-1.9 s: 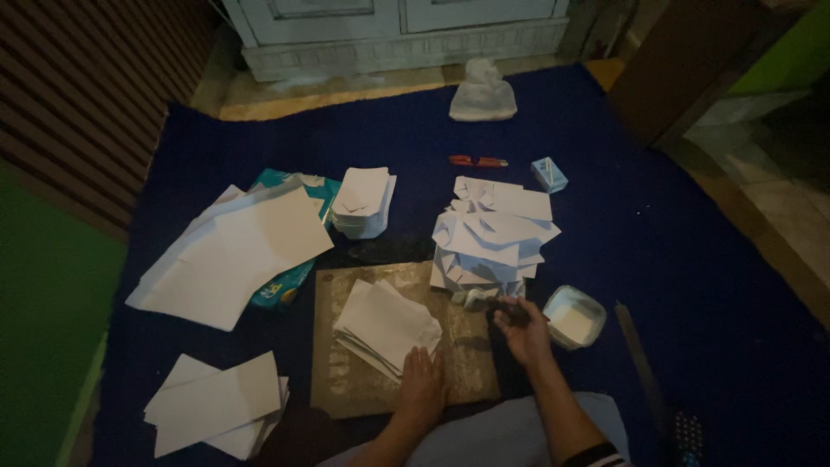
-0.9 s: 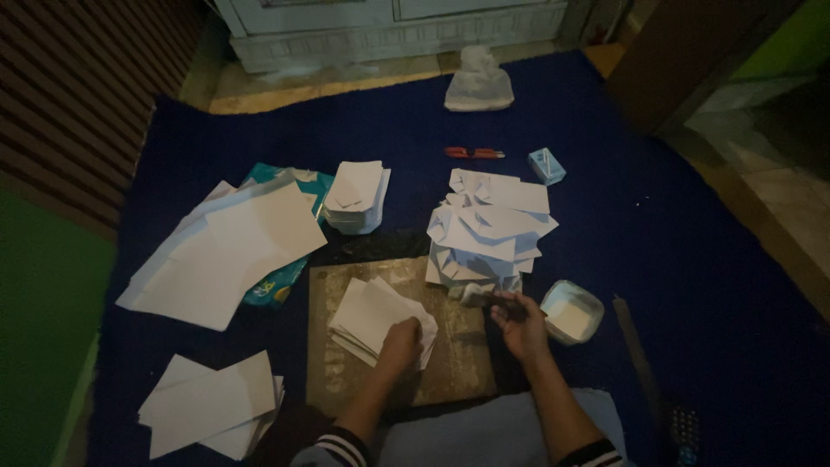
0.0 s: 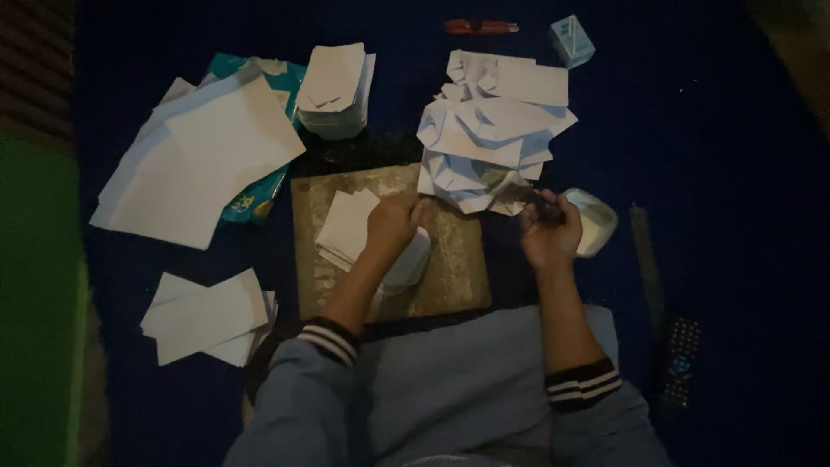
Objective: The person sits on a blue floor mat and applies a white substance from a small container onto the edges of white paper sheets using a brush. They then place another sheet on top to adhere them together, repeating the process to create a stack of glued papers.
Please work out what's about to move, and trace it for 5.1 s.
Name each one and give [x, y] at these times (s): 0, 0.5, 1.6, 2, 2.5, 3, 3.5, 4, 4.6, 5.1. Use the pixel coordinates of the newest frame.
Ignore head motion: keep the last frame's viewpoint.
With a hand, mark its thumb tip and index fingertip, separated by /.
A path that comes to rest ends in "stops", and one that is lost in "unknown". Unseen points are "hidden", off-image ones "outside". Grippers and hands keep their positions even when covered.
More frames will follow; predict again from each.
glue brush: [529, 198] [523, 204] [512, 210] [510, 205] [527, 214] [510, 229] [505, 239] [501, 237] [482, 244] [459, 260]
folded white paper sheet: [476, 139] [476, 139] [503, 162] [404, 209] [372, 235] [363, 238] stops
left hand: [426, 206]/[417, 207] [441, 120]/[438, 111] [452, 173]/[467, 162] [393, 239]/[398, 226] [402, 266]/[408, 251] [413, 264]/[408, 245] [416, 267]/[412, 247] [414, 267]/[413, 246] [419, 265]/[415, 246] [426, 272]/[413, 251]
right hand: [567, 197]/[552, 195] [554, 202]/[538, 199] [541, 201]/[523, 204] [544, 201]/[534, 201] [557, 211]/[543, 211] [547, 224]/[540, 228] [534, 232]/[521, 235] [533, 233]/[524, 233] [509, 242]/[497, 246] [482, 259]/[472, 261]

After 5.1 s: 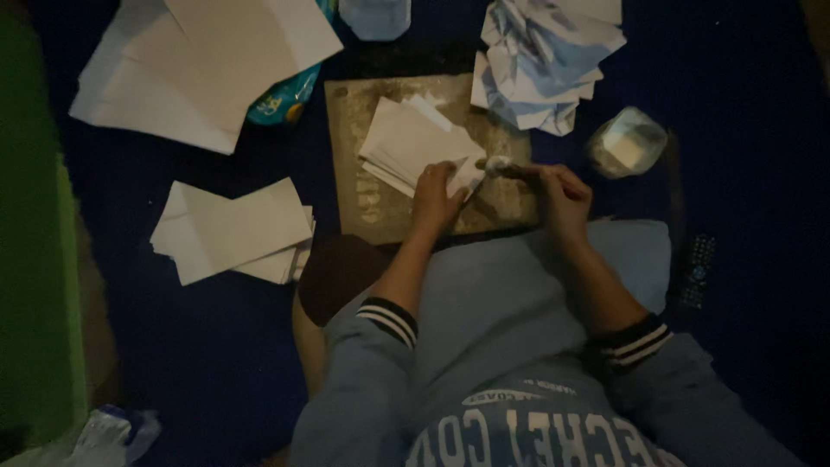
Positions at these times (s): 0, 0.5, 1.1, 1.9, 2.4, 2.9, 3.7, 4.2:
glue brush: [516, 170] [489, 186] [545, 166] [523, 124] [522, 118] [521, 116] [526, 117] [528, 118]
left hand: [463, 188]/[451, 165] [463, 194]/[451, 169] [463, 192]/[450, 160] [466, 211]/[452, 175] [467, 222]/[446, 195] [468, 234]/[451, 184] [477, 233]/[464, 188] [453, 222]/[430, 176]
right hand: [543, 168]/[529, 172] [502, 185]/[495, 183] [570, 167]/[556, 170] [554, 113]/[544, 111] stops

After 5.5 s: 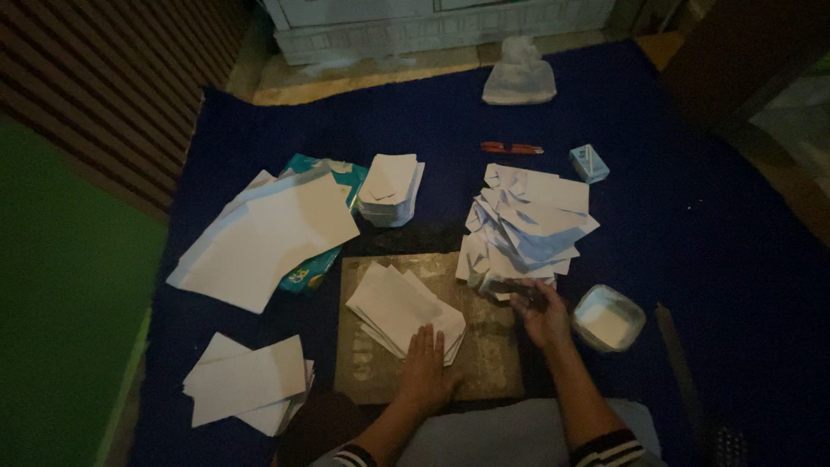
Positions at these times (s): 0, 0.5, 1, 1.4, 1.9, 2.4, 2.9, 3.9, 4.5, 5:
glue brush: [514, 288] [515, 287] [516, 288] [516, 288] [514, 288] [515, 284] [516, 284] [539, 278] [541, 278] [511, 321]
folded white paper sheet: hidden hidden hidden hidden hidden hidden [504, 260] [504, 260] [506, 268] [408, 333]
left hand: [462, 376]/[437, 332] [457, 367]/[431, 329] [454, 360]/[431, 328] [457, 360]/[435, 326] [462, 367]/[438, 326] [455, 369]/[433, 338] [463, 376]/[439, 337] [463, 309]/[455, 311] [473, 269]/[476, 264] [431, 369]/[431, 351]
right hand: [542, 284]/[530, 286] [541, 281]/[530, 284] [542, 280]/[529, 283] [542, 280]/[529, 283] [541, 281]/[528, 282] [541, 279]/[530, 281] [542, 277]/[530, 279] [579, 282]/[563, 280] [580, 282]/[567, 280] [550, 316]/[536, 316]

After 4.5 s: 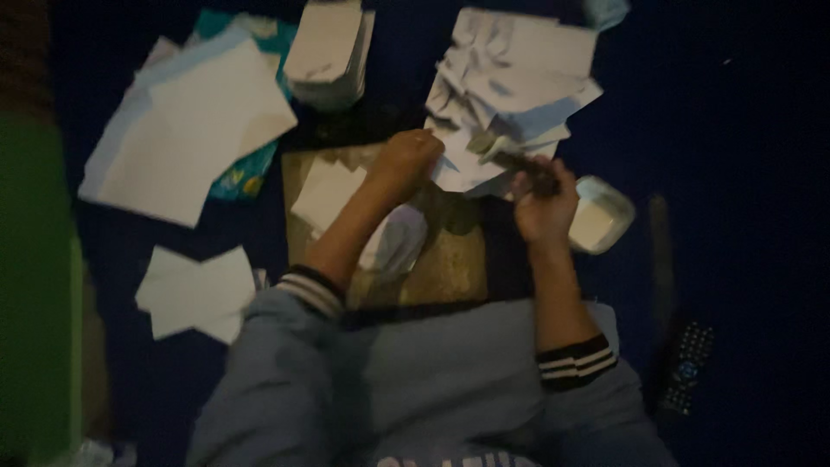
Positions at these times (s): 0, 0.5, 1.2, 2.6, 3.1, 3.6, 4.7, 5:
glue brush: [516, 160] [477, 211] [408, 256] [453, 207] [455, 195] [453, 192] [462, 189] [465, 187]
folded white paper sheet: [464, 158] [356, 238] [354, 218] stops
left hand: [433, 152]/[437, 144] [389, 266]/[388, 247] [396, 267]/[383, 240] [404, 259]/[395, 233] [412, 278]/[392, 231] [417, 273]/[395, 233] [395, 232]/[395, 227] [398, 230]/[395, 227]
right hand: [562, 163]/[547, 161] [521, 206]/[506, 205] [423, 253]/[420, 252] [477, 198]/[464, 203] [478, 191]/[466, 192] [475, 185]/[460, 186] [487, 183]/[472, 185] [489, 182]/[473, 183]

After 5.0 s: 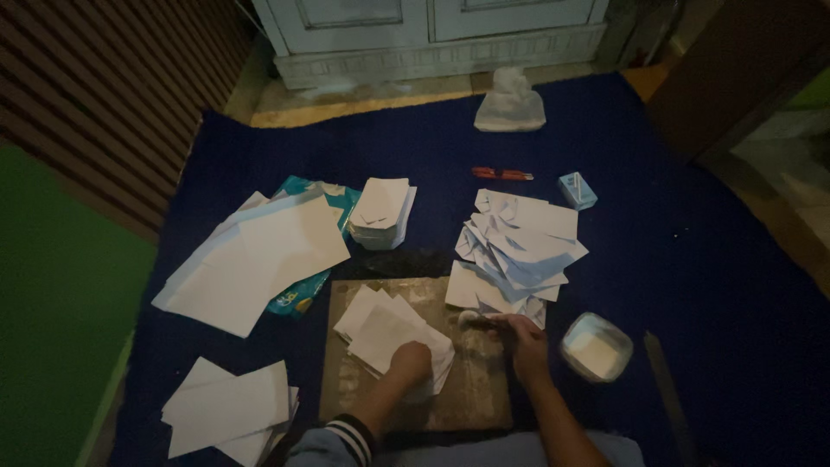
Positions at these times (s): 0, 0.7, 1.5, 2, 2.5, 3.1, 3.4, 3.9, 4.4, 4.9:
glue brush: [493, 322] [498, 319] [494, 322] [493, 318] [495, 317] [494, 318] [496, 317] [495, 317] [501, 316] [518, 302]
right hand: [513, 318]/[499, 319] [520, 318]/[509, 317] [513, 316]/[502, 317] [516, 314]/[505, 316] [516, 313]/[505, 314] [514, 313]/[503, 314] [515, 313]/[504, 314] [517, 313]/[505, 312] [523, 308]/[512, 309] [549, 301]/[541, 301]

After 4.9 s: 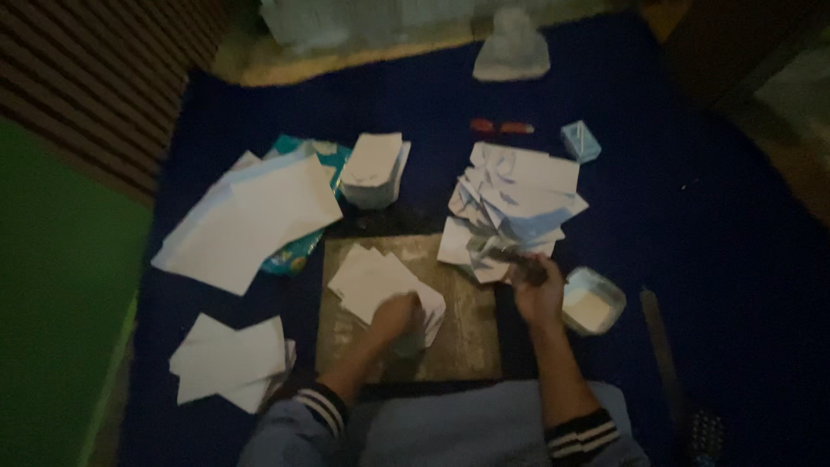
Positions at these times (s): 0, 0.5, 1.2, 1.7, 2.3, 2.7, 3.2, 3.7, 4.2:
glue brush: [514, 258] [546, 250] [535, 253] [537, 270] [537, 300] [529, 297] [525, 304] [521, 309] [517, 310]
folded white paper sheet: [482, 250] [494, 247] [481, 250] [380, 284] [393, 279] [396, 278] [399, 278] stops
left hand: [421, 309]/[415, 306] [459, 255]/[460, 228] [468, 278]/[476, 272] [388, 308]/[388, 281] [429, 314]/[421, 297] stops
right hand: [545, 258]/[536, 258] [578, 258]/[568, 257] [568, 257]/[555, 256] [566, 272]/[557, 267] [560, 299]/[555, 291] [556, 296]/[551, 293] [552, 305]/[546, 305] [549, 304]/[533, 307] [545, 305]/[531, 307]

